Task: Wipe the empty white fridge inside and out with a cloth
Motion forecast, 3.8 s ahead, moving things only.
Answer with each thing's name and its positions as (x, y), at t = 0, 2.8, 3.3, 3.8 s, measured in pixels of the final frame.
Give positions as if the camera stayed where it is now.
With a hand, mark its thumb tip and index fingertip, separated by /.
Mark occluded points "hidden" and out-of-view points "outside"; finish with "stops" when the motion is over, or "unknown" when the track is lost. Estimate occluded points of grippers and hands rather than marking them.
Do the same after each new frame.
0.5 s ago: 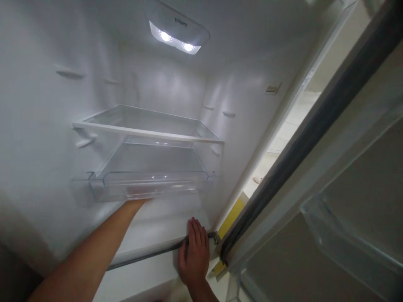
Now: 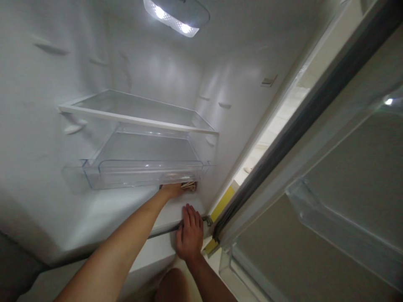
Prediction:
gray-brown cloth with cream trim: (186, 186) hidden (101, 201) (115, 208)

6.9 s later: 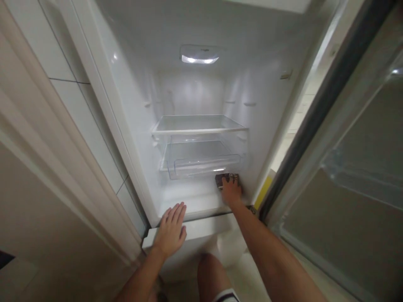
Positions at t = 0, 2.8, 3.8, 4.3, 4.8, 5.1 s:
gray-brown cloth with cream trim: (227, 180) (196, 174) (177, 185) (212, 182) (184, 180) (191, 189)
right hand: (225, 185)/(223, 178) (202, 164)/(195, 166) (170, 190)/(172, 184) (202, 184)/(206, 180) (172, 180)/(178, 178) (184, 192)/(189, 189)

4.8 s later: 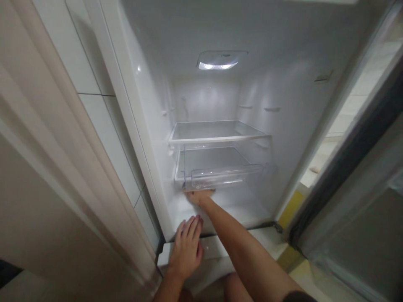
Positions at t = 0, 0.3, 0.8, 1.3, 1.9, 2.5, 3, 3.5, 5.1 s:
gray-brown cloth with cream trim: (196, 190) (206, 200) (226, 192) (194, 199) (227, 192) (206, 200) (197, 196) (189, 192) (189, 189)
right hand: (185, 190)/(190, 188) (198, 205)/(203, 201) (213, 193)/(219, 188) (188, 206)/(188, 197) (217, 192)/(221, 187) (200, 210)/(200, 199) unknown

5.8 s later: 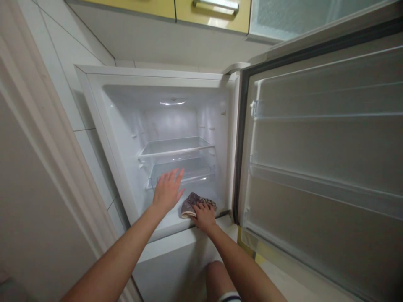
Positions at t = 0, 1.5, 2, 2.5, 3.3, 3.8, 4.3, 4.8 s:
gray-brown cloth with cream trim: (196, 206) hidden hidden (226, 252) (168, 166) (164, 181) (197, 167) (167, 166)
clear plastic fridge drawer: (181, 174) (187, 246) (186, 220) (182, 206) (181, 202) stops
left hand: (181, 188)/(183, 171) (162, 294)/(171, 247) (171, 244)/(182, 221) (174, 217)/(178, 202) (168, 242)/(178, 222) (173, 240)/(178, 223) (178, 255)/(178, 224) (178, 260)/(179, 224)

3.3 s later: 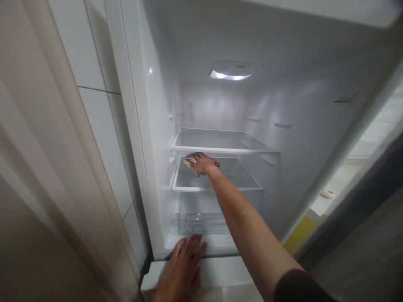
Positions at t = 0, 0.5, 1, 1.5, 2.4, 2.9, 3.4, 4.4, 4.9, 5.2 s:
gray-brown cloth with cream trim: (199, 162) (196, 185) (237, 173) (198, 162) (235, 169) (199, 162) (201, 184) (189, 167) (225, 179) (229, 166)
left hand: (191, 265)/(207, 245) (198, 267)/(207, 247) (202, 292)/(207, 248) (201, 299)/(207, 246) (201, 294)/(207, 247) (198, 301)/(207, 246) (199, 292)/(207, 247) (196, 299)/(206, 246) (200, 293)/(206, 246) (200, 298)/(207, 246)
right hand: (190, 164)/(193, 159) (188, 191)/(188, 181) (228, 170)/(233, 168) (189, 164)/(192, 159) (225, 169)/(230, 166) (191, 163)/(193, 158) (196, 190)/(195, 177) (180, 171)/(182, 164) (217, 182)/(218, 174) (220, 166)/(224, 162)

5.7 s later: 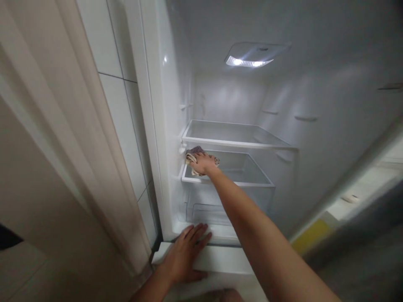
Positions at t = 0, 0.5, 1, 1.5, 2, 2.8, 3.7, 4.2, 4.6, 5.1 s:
gray-brown cloth with cream trim: (199, 159) (240, 176) (228, 158) (203, 176) (285, 157) (203, 127) (210, 124) (204, 134) (187, 105) outside
left hand: (204, 280)/(212, 235) (206, 275)/(212, 235) (205, 278)/(213, 235) (204, 274)/(211, 235) (205, 269)/(212, 238) (202, 275)/(211, 233) (200, 248)/(212, 237) (203, 273)/(212, 233) (199, 251)/(210, 233) (203, 252)/(212, 234)
right hand: (188, 163)/(191, 157) (233, 176)/(234, 170) (218, 158)/(222, 155) (197, 178)/(199, 170) (285, 158)/(286, 147) (193, 128)/(193, 122) (204, 125)/(207, 121) (201, 130)/(198, 127) (182, 97)/(184, 89) (117, 25)/outside

